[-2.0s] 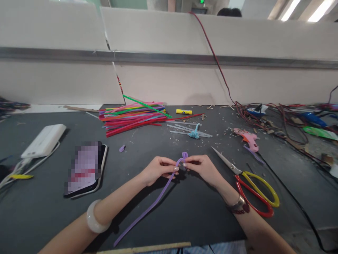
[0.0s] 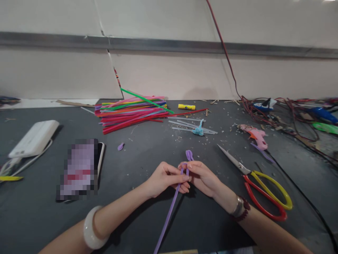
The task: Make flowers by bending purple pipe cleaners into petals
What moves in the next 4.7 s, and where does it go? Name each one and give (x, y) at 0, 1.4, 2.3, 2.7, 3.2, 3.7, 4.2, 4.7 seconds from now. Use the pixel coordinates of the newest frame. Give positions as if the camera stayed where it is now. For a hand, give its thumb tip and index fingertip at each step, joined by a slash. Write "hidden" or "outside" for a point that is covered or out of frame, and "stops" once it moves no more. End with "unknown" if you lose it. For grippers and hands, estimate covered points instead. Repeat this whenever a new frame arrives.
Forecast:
right hand: (186, 166)/(181, 168) (186, 167)/(183, 171) (185, 165)/(185, 166) (186, 165)/(185, 168) (186, 167)/(188, 174) (188, 166)/(191, 174) (186, 166)/(190, 175) (187, 162)/(188, 173)

